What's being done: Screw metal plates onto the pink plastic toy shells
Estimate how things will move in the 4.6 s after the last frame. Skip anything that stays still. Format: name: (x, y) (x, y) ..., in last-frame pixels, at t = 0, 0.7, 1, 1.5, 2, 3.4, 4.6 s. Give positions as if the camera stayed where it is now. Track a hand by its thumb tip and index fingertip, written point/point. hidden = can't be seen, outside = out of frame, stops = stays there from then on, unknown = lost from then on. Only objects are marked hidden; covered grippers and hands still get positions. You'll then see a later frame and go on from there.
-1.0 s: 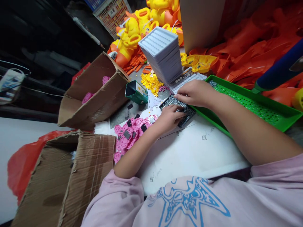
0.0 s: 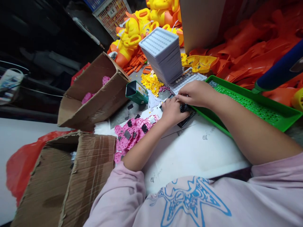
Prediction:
left hand: (188, 112)/(184, 101) (186, 117)/(190, 113) (184, 119)/(189, 116) (181, 123)/(179, 119) (178, 114)/(179, 111) (178, 120)/(186, 118) (178, 114)/(180, 107)

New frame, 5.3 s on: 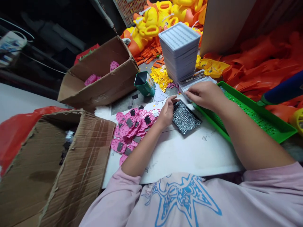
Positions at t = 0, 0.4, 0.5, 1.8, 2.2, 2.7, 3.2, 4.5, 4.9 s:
black perforated screw tray: (184, 118) (184, 125) (186, 124) (188, 127) (189, 128) (189, 129) (191, 129) (191, 129) (194, 132)
left hand: (170, 101)/(178, 97) (179, 110)/(187, 106) (186, 113)/(188, 109) (182, 110)/(191, 115) (182, 110)/(191, 115) (185, 110)/(190, 114) (187, 111)/(190, 113) (188, 111)/(190, 114) (195, 118)/(193, 113)
right hand: (186, 93)/(191, 97) (178, 100)/(182, 102) (176, 107)/(178, 106) (184, 142)/(211, 120) (188, 144)/(207, 124) (189, 146)/(201, 127) (193, 147)/(200, 131) (193, 148)/(197, 132) (195, 151)/(199, 138)

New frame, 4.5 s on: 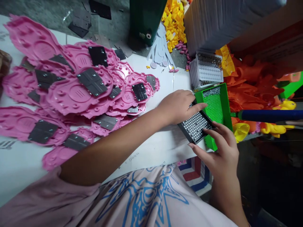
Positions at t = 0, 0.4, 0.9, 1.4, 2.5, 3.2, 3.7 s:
black perforated screw tray: (195, 124) (190, 126) (191, 123) (195, 125) (198, 126) (184, 93) (183, 94)
left hand: (207, 105)/(193, 104) (204, 114)/(194, 104) (204, 101)/(203, 89) (204, 127)/(208, 97) (206, 115)/(208, 90) (110, 119)/(89, 105) (100, 110)/(63, 86)
right hand: (191, 144)/(205, 131) (183, 143)/(195, 133) (178, 140)/(206, 129) (179, 141)/(206, 129) (179, 139)/(213, 130) (172, 113)/(206, 92) (171, 114)/(201, 94)

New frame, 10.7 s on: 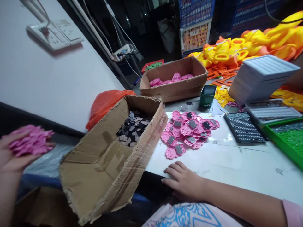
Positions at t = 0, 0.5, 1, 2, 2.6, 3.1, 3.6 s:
handful of pink plastic pieces: hidden (159, 88) (183, 100) (176, 97) (181, 103) (184, 104) (182, 106)
right hand: (173, 196)/(162, 180) (178, 184)/(168, 169) (178, 179)/(169, 166) (182, 108)/(184, 110) (195, 108)/(197, 113) (226, 145)/(221, 136) (230, 147)/(225, 139)

